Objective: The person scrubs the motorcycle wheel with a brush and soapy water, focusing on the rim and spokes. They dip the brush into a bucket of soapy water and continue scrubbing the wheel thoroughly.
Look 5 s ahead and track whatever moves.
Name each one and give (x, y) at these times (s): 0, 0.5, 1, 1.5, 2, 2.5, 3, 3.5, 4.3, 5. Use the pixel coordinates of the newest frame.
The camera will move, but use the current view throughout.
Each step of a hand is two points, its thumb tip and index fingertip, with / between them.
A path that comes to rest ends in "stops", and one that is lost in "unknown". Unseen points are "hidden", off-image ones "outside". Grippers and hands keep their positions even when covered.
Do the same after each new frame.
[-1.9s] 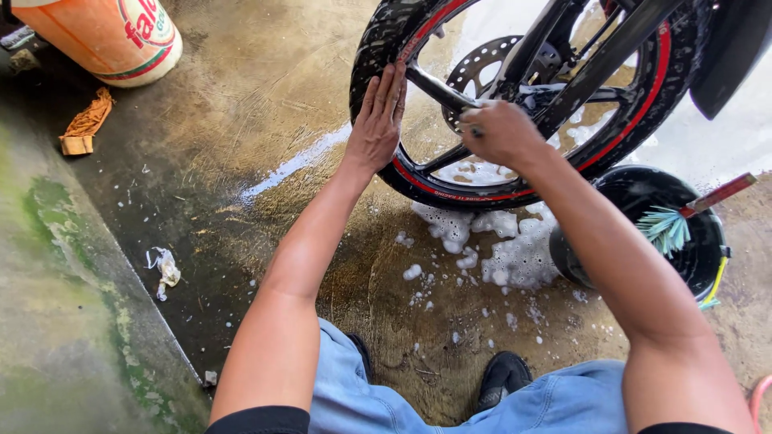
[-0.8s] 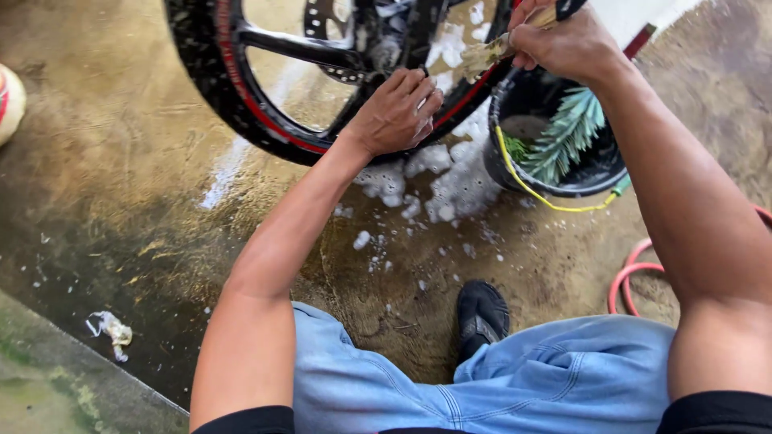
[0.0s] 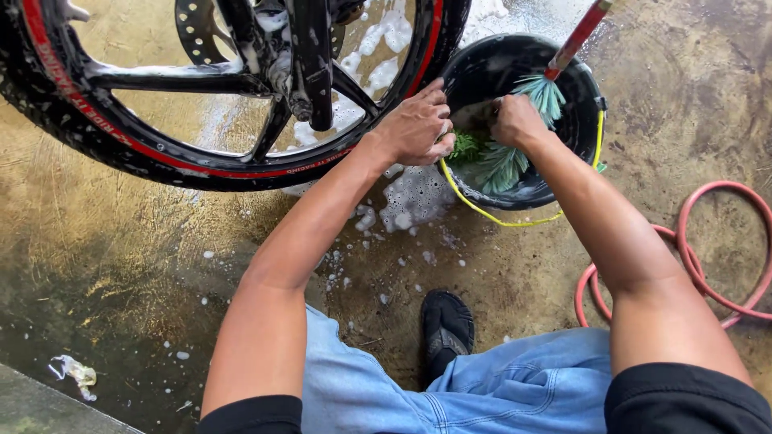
small wooden paintbrush with black tip: (489, 111) (476, 114) (506, 42) (272, 68) (237, 122) (258, 113) (225, 133) (183, 126) (264, 116) (247, 85)
black motorcycle wheel with red stripe: (268, 75) (268, 75) (268, 75) (268, 75) (273, 60) (277, 61) (292, 60) (297, 58) (295, 54) (291, 47)
left hand: (451, 136)/(436, 134) (450, 151)/(438, 132) (384, 114)/(390, 89) (252, 128)/(183, 72) (149, 154)/(125, 103) (148, 153)/(134, 105) (172, 152)/(125, 103) (190, 157)/(123, 106) (172, 130)/(146, 87) (194, 126)/(198, 73)
right hand: (495, 121)/(492, 118) (472, 123)/(471, 121) (524, 14)/(509, 20) (286, 71)/(266, 65) (241, 135)/(235, 125) (255, 123)/(257, 113) (225, 138)/(213, 128) (204, 146)/(184, 130) (265, 134)/(253, 122) (244, 93)/(236, 83)

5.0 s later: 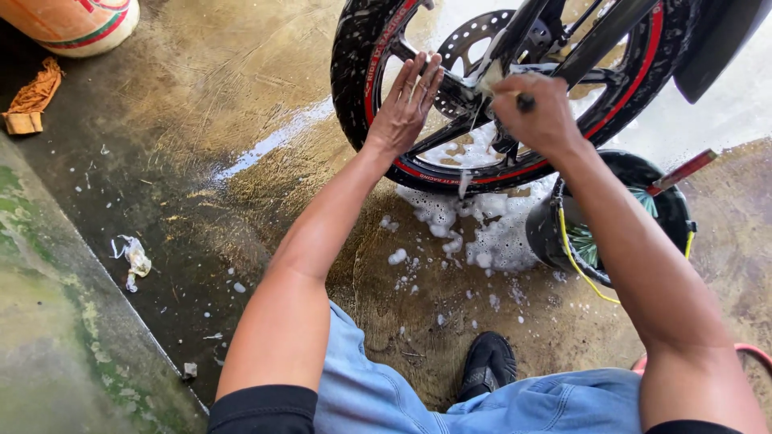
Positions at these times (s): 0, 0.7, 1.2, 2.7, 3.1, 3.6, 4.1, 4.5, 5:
small wooden paintbrush with black tip: (507, 89) (506, 83) (551, 32) (484, 148) (477, 121) (477, 138) (481, 153) (468, 151) (477, 151)
black motorcycle wheel with red stripe: (501, 82) (496, 83) (491, 92) (496, 103) (497, 95) (496, 95) (493, 95) (494, 92) (490, 98)
left hand: (404, 99)/(443, 67) (419, 107)/(443, 69) (421, 111)/(443, 71) (427, 118)/(453, 88) (423, 116)/(451, 85) (415, 120)/(453, 89) (418, 125)/(454, 102) (410, 146)/(434, 120) (406, 149)/(424, 130)
right hand: (503, 92)/(496, 84) (503, 85)/(494, 80) (538, 40)/(528, 44) (470, 153)/(471, 138) (465, 137)/(465, 119) (466, 151)/(466, 136) (469, 155)/(471, 141) (467, 154)/(464, 138) (465, 154)/(466, 136)

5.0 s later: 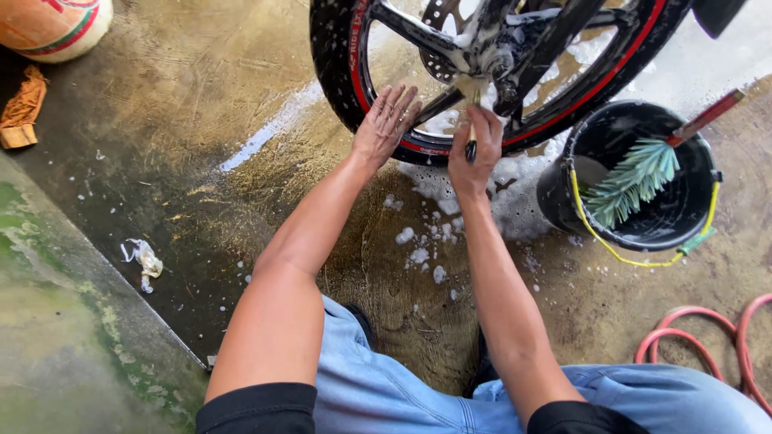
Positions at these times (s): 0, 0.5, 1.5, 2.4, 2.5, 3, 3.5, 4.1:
small wooden paintbrush with black tip: (473, 117) (429, 137) (451, 125) (451, 131) (471, 116) (429, 62) (451, 84) (453, 88)
left hand: (400, 122)/(417, 99) (391, 127)/(406, 107) (393, 122)/(406, 102) (369, 100)/(413, 77) (361, 87)/(405, 59) (376, 87)/(362, 19) (372, 82)/(361, 21) (371, 84)/(361, 21)
right hand: (461, 121)/(459, 102) (430, 138)/(424, 129) (446, 125)/(436, 116) (444, 129)/(438, 120) (462, 115)/(459, 106) (417, 64)/(409, 53) (440, 80)/(435, 70) (444, 91)/(441, 82)

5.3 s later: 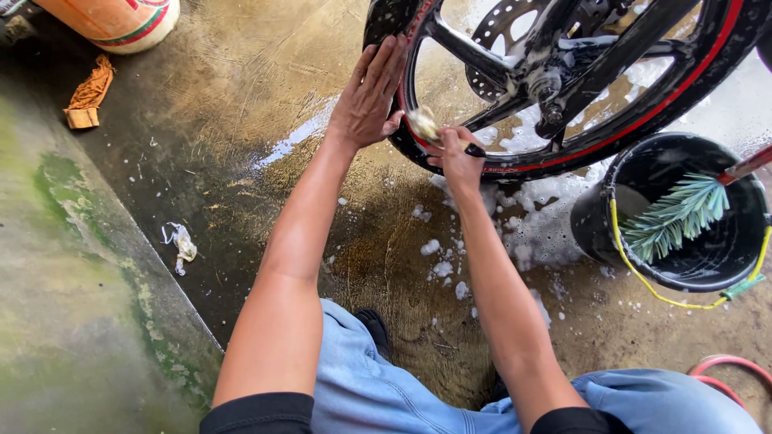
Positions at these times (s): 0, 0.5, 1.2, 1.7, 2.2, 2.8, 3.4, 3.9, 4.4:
small wooden paintbrush with black tip: (443, 135) (439, 124) (458, 144) (452, 152) (449, 156) (454, 151) (451, 143) (484, 156) (449, 162)
left hand: (408, 107)/(406, 50) (405, 113)/(398, 59) (400, 118)/(399, 70) (394, 138)/(412, 106) (384, 136)/(418, 116) (398, 142)/(421, 116) (401, 140)/(420, 118) (394, 133)/(421, 115) (401, 138)/(429, 123)
right hand: (440, 127)/(436, 128) (440, 118)/(441, 122) (445, 145)/(444, 139) (445, 153)/(444, 147) (445, 157)/(442, 152) (444, 150)/(443, 143) (444, 145)/(449, 125) (460, 146)/(466, 134) (446, 156)/(447, 140)

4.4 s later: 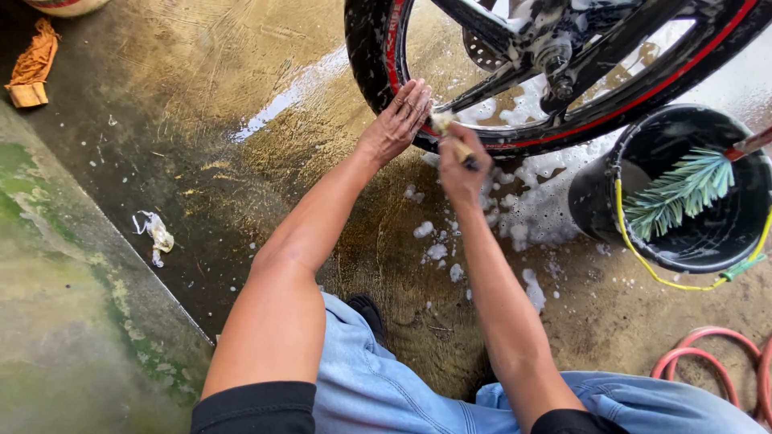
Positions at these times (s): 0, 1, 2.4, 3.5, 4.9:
small wooden paintbrush with black tip: (455, 142) (470, 140) (462, 121) (442, 84) (435, 72)
black motorcycle wheel with red stripe: (543, 51) (542, 48) (530, 35) (537, 37) (550, 45)
left hand: (400, 116)/(431, 99) (381, 105)/(421, 98) (408, 67)/(375, 38) outside (396, 84)/(405, 16)
right hand: (452, 137)/(453, 119) (458, 134)/(458, 116) (454, 122)/(452, 112) (435, 81)/(435, 65) (419, 63)/(419, 45)

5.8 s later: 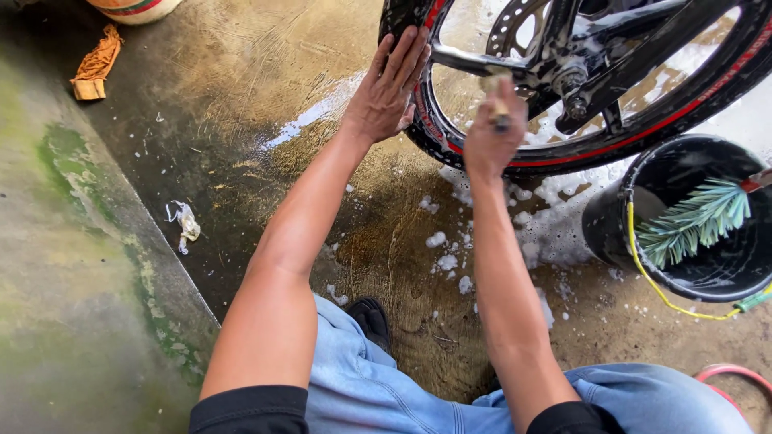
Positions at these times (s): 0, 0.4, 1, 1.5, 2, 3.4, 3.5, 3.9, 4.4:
small wooden paintbrush with black tip: (497, 104) (543, 111) (509, 112) (522, 113) (502, 107) (459, 135) (476, 148) (458, 125) (464, 129)
left hand: (421, 101)/(429, 44) (416, 96)/(429, 44) (411, 94)/(427, 44) (413, 95)/(427, 44) (417, 99)/(428, 47) (412, 114)/(429, 57) (412, 108)/(427, 54) (410, 111)/(430, 65) (412, 111)/(437, 75)
right hand: (490, 89)/(496, 72) (540, 97)/(553, 85) (507, 92)/(511, 96) (518, 96)/(522, 95) (493, 92)/(498, 83) (452, 132)/(451, 118) (470, 149)/(470, 138) (451, 121)/(448, 111) (452, 123)/(456, 121)

